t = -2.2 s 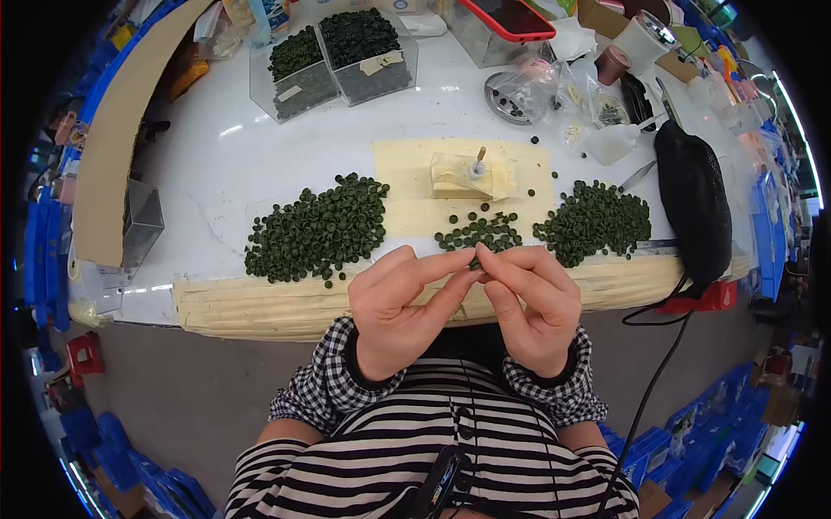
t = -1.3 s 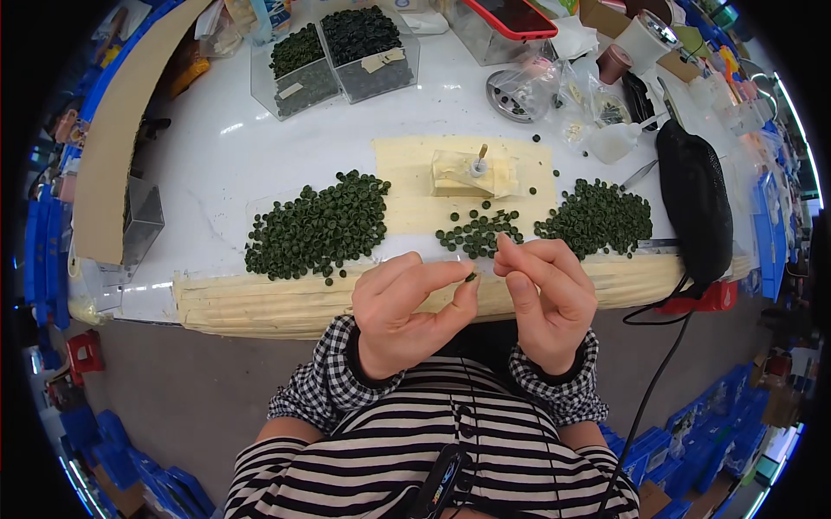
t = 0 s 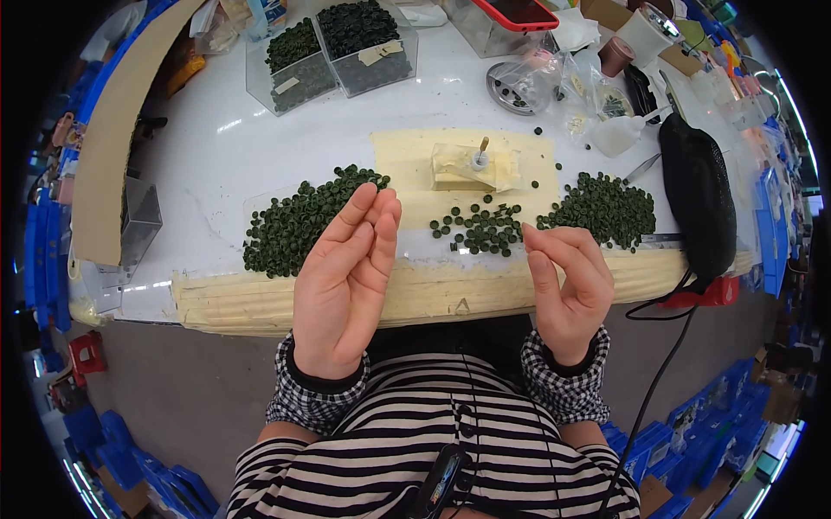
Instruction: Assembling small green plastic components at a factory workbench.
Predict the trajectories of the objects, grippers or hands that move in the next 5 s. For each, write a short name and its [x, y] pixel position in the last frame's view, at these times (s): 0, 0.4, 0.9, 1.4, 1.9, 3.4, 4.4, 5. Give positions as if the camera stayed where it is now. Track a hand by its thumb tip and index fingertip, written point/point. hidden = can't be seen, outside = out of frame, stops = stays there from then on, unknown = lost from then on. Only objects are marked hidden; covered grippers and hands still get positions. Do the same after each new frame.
small green plastic button: [453, 247] [453, 247] [450, 245] [463, 272] [459, 269] [476, 258] [491, 247] hidden
left hand: [354, 228]/[368, 190] [336, 214]/[358, 197] [344, 219]/[365, 198] [442, 261]/[463, 270] [439, 260]/[452, 271] [431, 247]/[462, 248] [423, 243]/[449, 225] [367, 222]/[408, 211]
right hand: [524, 254]/[529, 229] [452, 269]/[473, 259] [452, 254]/[464, 245] [458, 277]/[472, 259] [460, 276]/[467, 260] [473, 262]/[490, 259] [489, 251]/[500, 244] [464, 266]/[466, 252]

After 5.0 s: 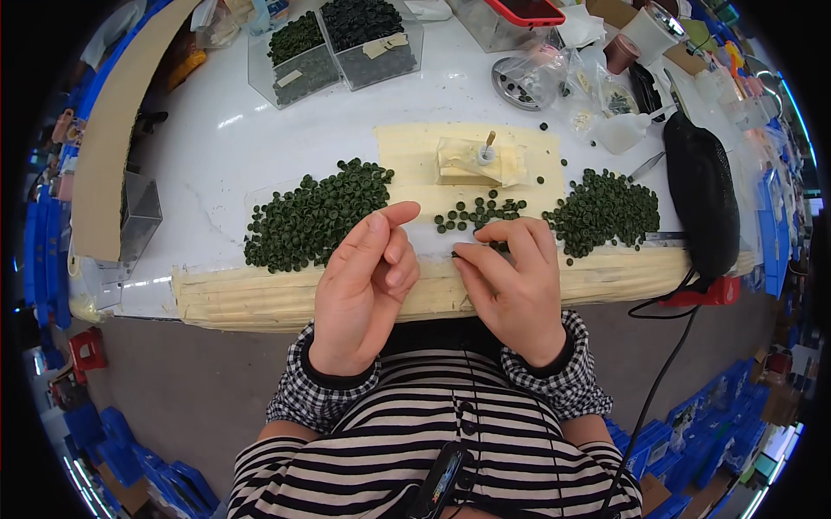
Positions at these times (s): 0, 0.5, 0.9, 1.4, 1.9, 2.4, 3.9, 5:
thin wooden glue applicator stick: [491, 139] [491, 139] [491, 139] [486, 142] [501, 190] [473, 205] [490, 139] [490, 139]
small green plastic disc: hidden [395, 224] [431, 208] [437, 205] [451, 222] [452, 225] [442, 228] [447, 229]
left hand: [370, 216]/[412, 206] [373, 224]/[400, 202] [405, 201]/[438, 192] [417, 204]/[441, 187] [427, 217]/[456, 209] [430, 216]/[458, 216] [424, 230]/[442, 211] [428, 229]/[450, 218]
right hand: [468, 262]/[470, 248] [512, 238]/[513, 225] [510, 149]/[516, 130] [503, 149]/[509, 141] [515, 184]/[514, 177] [488, 190]/[487, 190] [581, 196]/[588, 194] [568, 190]/[569, 178]

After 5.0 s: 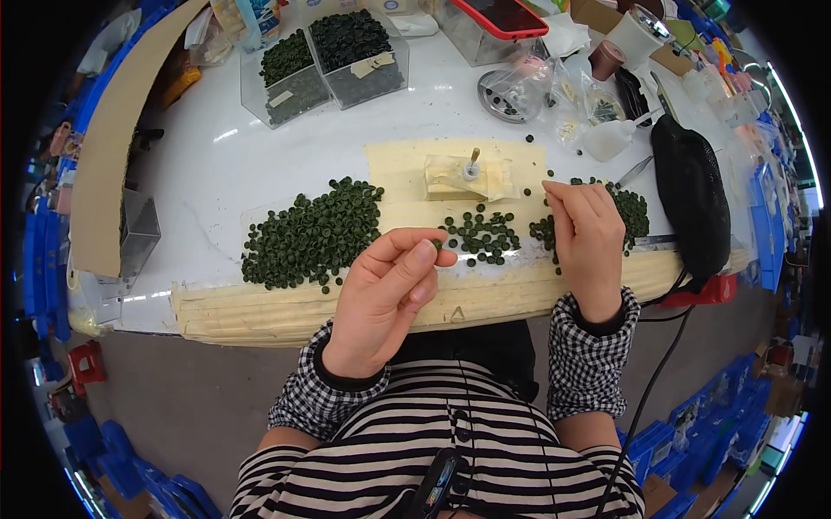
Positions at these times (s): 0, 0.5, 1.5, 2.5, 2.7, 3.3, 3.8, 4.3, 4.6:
small green plastic disc: [436, 244] [469, 256] [460, 256] [459, 255] [462, 254] [463, 259] stops
small green plastic cap: hidden hidden [490, 245] [463, 255] [464, 256] [466, 259] stops
left hand: [418, 245]/[439, 233] [453, 251]/[473, 241] [446, 260]/[464, 244] [447, 262]/[456, 246] [452, 267]/[458, 243] [452, 269]/[455, 249] [454, 275]/[457, 257] stops
right hand: [555, 200]/[556, 188] [535, 230]/[524, 219] [491, 256]/[495, 243] [468, 274]/[470, 257] [469, 276]/[470, 254] unknown

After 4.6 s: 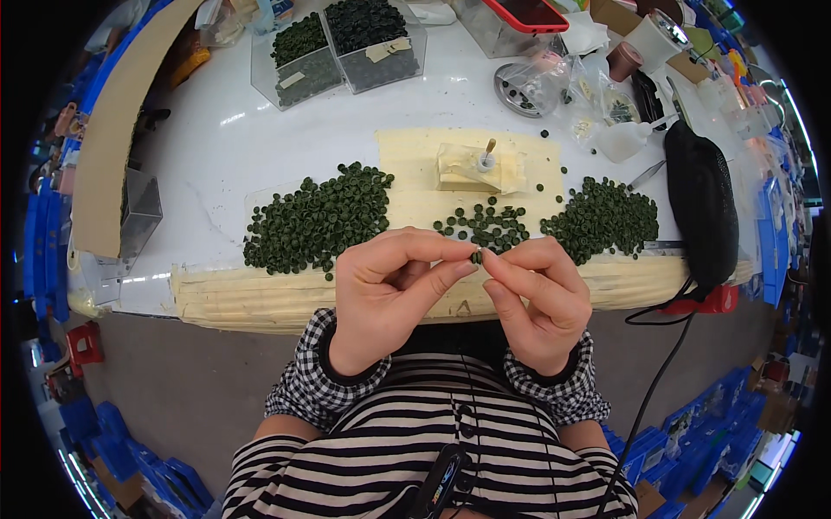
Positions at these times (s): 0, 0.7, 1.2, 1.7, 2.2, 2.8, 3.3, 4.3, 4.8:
small green plastic disc: hidden hidden hidden hidden hidden hidden hidden [426, 252] [457, 249]
left hand: [461, 269]/[464, 249] [462, 269]/[466, 251] [466, 271]/[469, 251] [465, 272]/[468, 248] [464, 271]/[467, 248] [463, 269]/[469, 248] [461, 269]/[467, 245] [350, 196]/[442, 177] [440, 241]/[475, 211]
right hand: [481, 283]/[483, 254] [476, 286]/[476, 260] [479, 285]/[479, 260] [479, 287]/[483, 258] [480, 285]/[484, 256] [479, 284]/[482, 254] [479, 284]/[482, 251] [484, 261]/[483, 245] [470, 264]/[477, 252]

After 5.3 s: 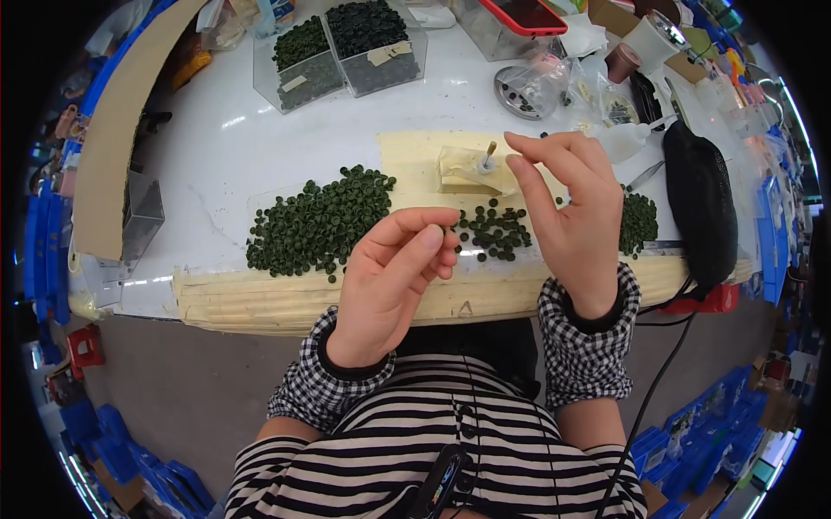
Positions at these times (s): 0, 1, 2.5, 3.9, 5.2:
thin wooden glue applicator stick: [491, 149] [478, 218] [493, 151] stops
small green plastic disc: [444, 230] [454, 238] [440, 230] [460, 248] [460, 245]
left hand: [427, 230]/[448, 216] [436, 246]/[455, 217] [422, 239]/[439, 214] [453, 263]/[457, 235] [449, 258]/[454, 236]
right hand: [520, 164]/[522, 147] [494, 200]/[491, 199] [571, 201]/[577, 197] [478, 251]/[477, 236] [474, 270]/[471, 244]

